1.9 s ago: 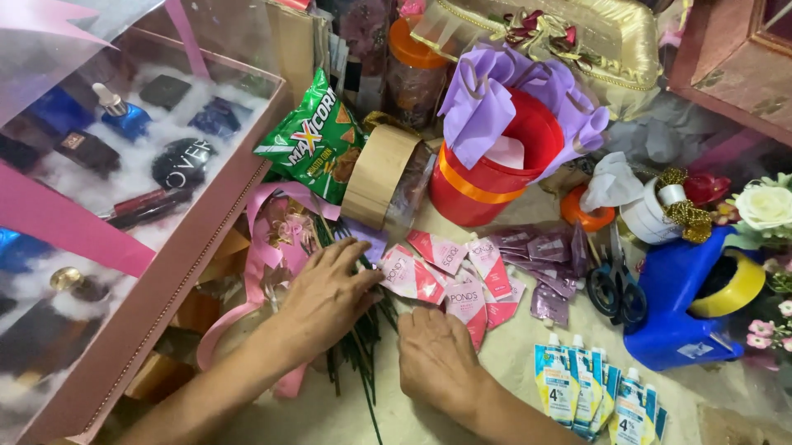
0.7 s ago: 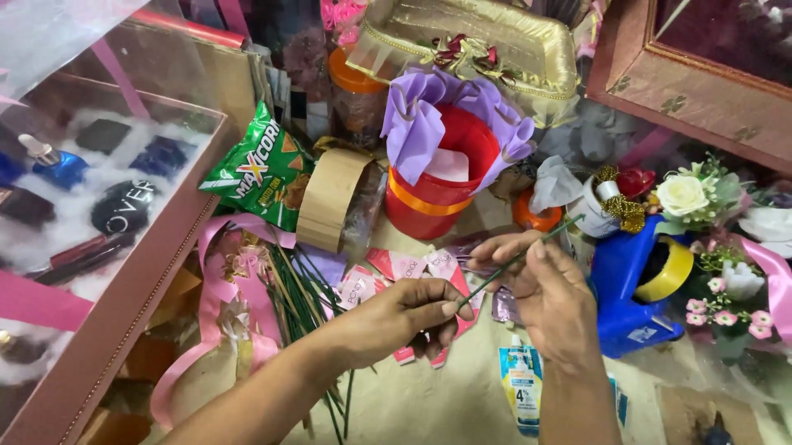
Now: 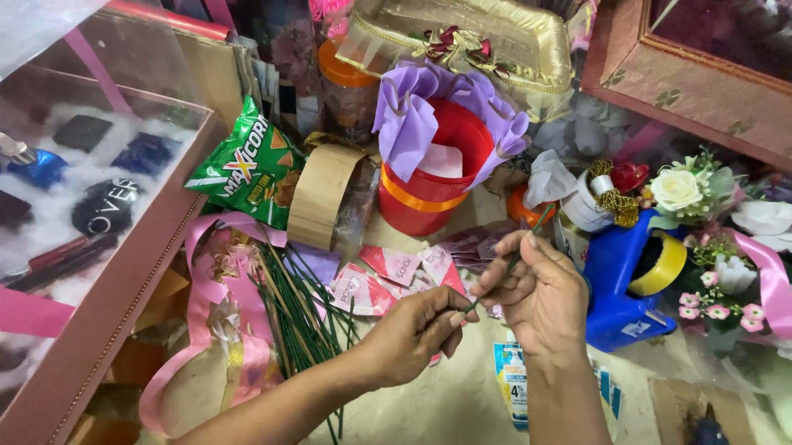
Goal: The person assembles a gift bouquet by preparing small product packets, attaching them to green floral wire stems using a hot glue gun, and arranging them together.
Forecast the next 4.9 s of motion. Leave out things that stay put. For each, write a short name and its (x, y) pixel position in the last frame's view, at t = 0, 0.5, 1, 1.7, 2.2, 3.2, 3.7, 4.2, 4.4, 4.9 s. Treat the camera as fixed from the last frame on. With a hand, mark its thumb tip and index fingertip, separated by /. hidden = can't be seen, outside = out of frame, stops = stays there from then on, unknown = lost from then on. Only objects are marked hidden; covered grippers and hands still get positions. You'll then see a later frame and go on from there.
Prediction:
green floral wire stem: (510, 263) (511, 269) (482, 352) (473, 328) (492, 344) (459, 385) (458, 384) (461, 388) stops
pink Pond's sachet: (425, 318) (425, 318) (425, 318) (442, 316) (438, 292) (433, 281) (437, 290) (441, 294) stops
left hand: (459, 314)/(472, 322) (470, 325)/(481, 332) (411, 321)/(413, 272) (418, 305)/(425, 289) (420, 278)/(432, 283) (440, 299)/(428, 280) (444, 305)/(435, 284) (447, 311)/(429, 272) (450, 312)/(441, 293) (444, 316)/(445, 287)
right hand: (527, 238)/(501, 250) (523, 241)/(492, 251) (484, 315)/(464, 304) (458, 335)/(448, 319) (474, 339)/(469, 311) (683, 302)/(683, 310) (654, 290)/(642, 295) (669, 315)/(667, 324) (656, 322)/(652, 332) (644, 320)/(632, 332)

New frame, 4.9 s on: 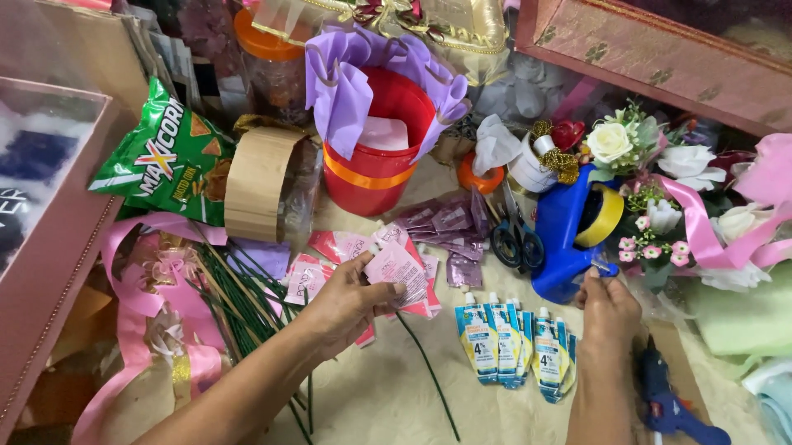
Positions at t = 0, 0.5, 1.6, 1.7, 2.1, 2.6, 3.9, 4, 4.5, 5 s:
green floral wire stem: (428, 362) (425, 361) (416, 361) (417, 363) (417, 362) (416, 360) (423, 371) (422, 371) (425, 374) (432, 378)
pink Pond's sachet: (397, 274) (398, 275) (396, 274) (396, 274) (395, 273) (397, 270) (406, 279) stops
left hand: (403, 293)/(402, 265) (407, 291)/(396, 252) (397, 288)/(399, 258) (398, 291)/(400, 258) (397, 291)/(398, 262) (392, 296)/(394, 250) (415, 318)/(414, 266) (417, 315)/(416, 269) (416, 317)/(416, 286) (411, 303)/(408, 291)
right hand: (589, 269)/(581, 283) (593, 276)/(583, 293) (412, 297)/(416, 311) (409, 298)/(413, 310) (409, 295)/(412, 305) (409, 295)/(404, 300) (415, 289)/(413, 284) (414, 287)/(415, 282) (419, 276)/(430, 257) (404, 284)/(419, 257)

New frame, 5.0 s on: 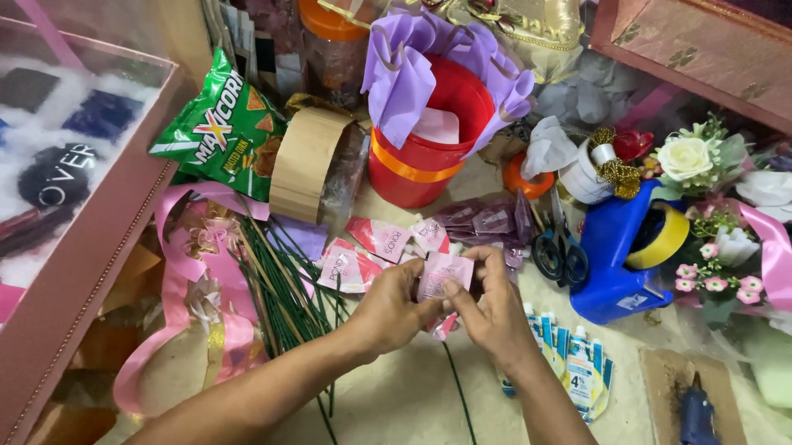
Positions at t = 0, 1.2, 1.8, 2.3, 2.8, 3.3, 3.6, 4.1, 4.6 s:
green floral wire stem: (458, 383) (442, 344) (434, 355) (420, 330) (415, 340) (409, 340) (408, 341) (426, 355) (463, 349)
pink Pond's sachet: (444, 282) (399, 323) (395, 320) (373, 283) (377, 292) (369, 288) (367, 287) (402, 298) (447, 269)
left hand: (445, 304)/(442, 291) (400, 321)/(413, 311) (396, 314)/(406, 308) (374, 292)/(362, 306) (393, 310)/(388, 305) (387, 302)/(377, 298) (386, 300)/(376, 299) (414, 325)/(426, 326) (445, 287)/(466, 275)
right hand: (441, 284)/(459, 258) (448, 357)/(442, 359) (440, 368)/(424, 354) (433, 359)/(414, 356) (426, 359)/(413, 363) (423, 361)/(410, 356) (419, 363)/(402, 359) (441, 315)/(404, 339) (452, 303)/(448, 315)

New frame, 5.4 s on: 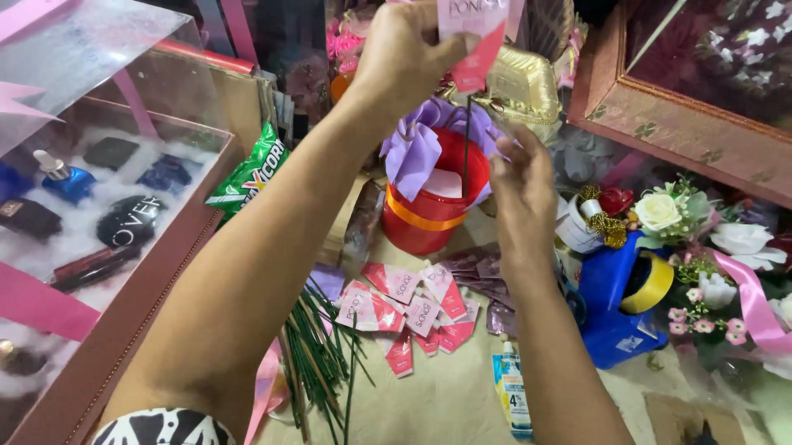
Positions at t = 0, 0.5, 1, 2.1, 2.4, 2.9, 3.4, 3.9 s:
green floral wire stem: (468, 136) (447, 127) (447, 118) (451, 121) (451, 121) (452, 124) (508, 138) (484, 407)
pink Pond's sachet: (474, 31) (470, 49) (470, 53) (478, 53) (478, 54) (480, 54) (513, 30) (465, 325)
left hand: (474, 40)/(478, 41) (464, 56)/(470, 38) (464, 61)/(467, 39) (470, 62)/(478, 37) (470, 63)/(480, 39) (471, 63)/(481, 43) (518, 29)/(521, 27) (465, 337)/(478, 328)
right hand: (497, 158)/(515, 127) (441, 365)/(425, 354) (431, 366)/(416, 357) (429, 368)/(414, 361) (429, 367)/(413, 362) (428, 367)/(414, 362) (465, 351)/(452, 343) (486, 352)/(440, 374)

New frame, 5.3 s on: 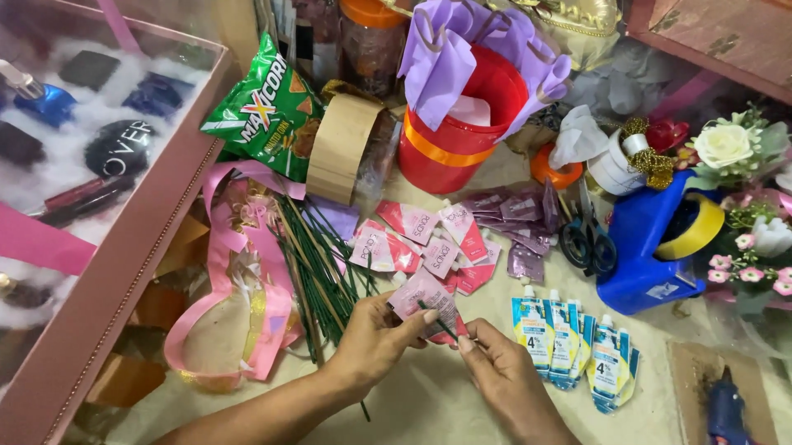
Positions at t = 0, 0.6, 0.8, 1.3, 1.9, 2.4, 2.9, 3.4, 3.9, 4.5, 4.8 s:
green floral wire stem: (455, 337) (464, 349) (469, 350) (459, 360) (472, 369) (470, 363) (501, 358) stops
pink Pond's sachet: (426, 304) (434, 314) (437, 315) (431, 320) (432, 323) (422, 316) (418, 305) (467, 336) (460, 332) (461, 333) (471, 326)
blue hot glue gun: (726, 410) (726, 410) (726, 410) (726, 410) (726, 410) (726, 410) (726, 410) (727, 432) (728, 423) (652, 390) (647, 382)
brown cardboard piece: (720, 392) (720, 392) (720, 392) (720, 392) (720, 392) (720, 392) (720, 392) (720, 392) (720, 392) (664, 388) (649, 389)
blue and yellow sachet stack: (611, 363) (611, 363) (611, 363) (611, 363) (611, 363) (611, 363) (611, 363) (611, 363) (611, 363) (580, 382) (573, 380)
left hand: (435, 313)/(429, 320) (433, 323)/(435, 315) (445, 334)/(446, 320) (451, 350)/(450, 329) (432, 326)/(440, 335) (415, 301)/(425, 306) (410, 298)/(412, 295) (459, 328)/(455, 341) (451, 324)/(443, 335) (451, 324)/(444, 336) (465, 324)/(462, 328)
right hand: (459, 340)/(447, 351) (466, 351)/(460, 364) (469, 354)/(455, 358) (461, 357)/(447, 363) (467, 360)/(451, 372) (474, 364)/(459, 355) (642, 402)/(632, 361) outside/(763, 444) outside/(760, 439) (670, 435)/(695, 402) (667, 436)/(673, 390)

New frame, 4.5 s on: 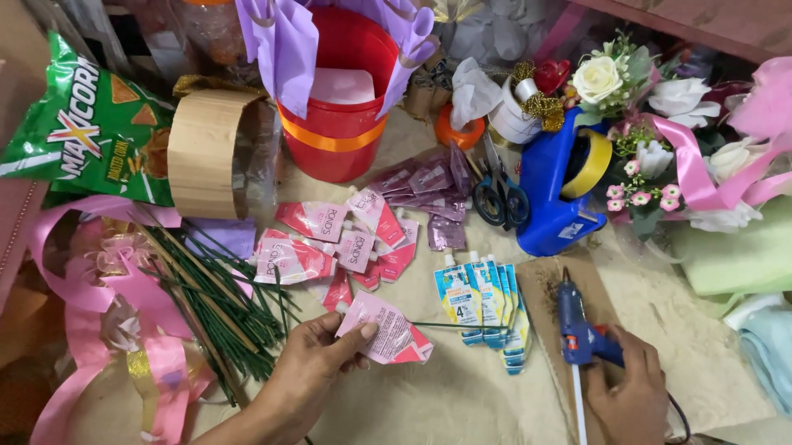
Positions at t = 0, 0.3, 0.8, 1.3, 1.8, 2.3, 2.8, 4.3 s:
pink Pond's sachet: (385, 331) (393, 321) (389, 311) (386, 270) (390, 262) stops
blue hot glue gun: (577, 328) (571, 321) (551, 340) (478, 268) (481, 263) (507, 265) (463, 262) (524, 266)
brown cardboard piece: (574, 340) (564, 340) (524, 337) stops
left hand: (373, 325)/(368, 339) (387, 321)/(386, 325) (356, 298)/(363, 330) (370, 275)/(358, 271) (375, 265)/(368, 268) (374, 268)/(369, 267) (375, 268)/(365, 276) (371, 266)/(362, 268)
right hand: (599, 361)/(614, 327) (597, 363)/(595, 320) (550, 378)/(543, 334) (489, 298)/(500, 293) (493, 291)/(506, 283) (518, 296)/(514, 274) (479, 293)/(485, 275) (538, 293)/(555, 276)

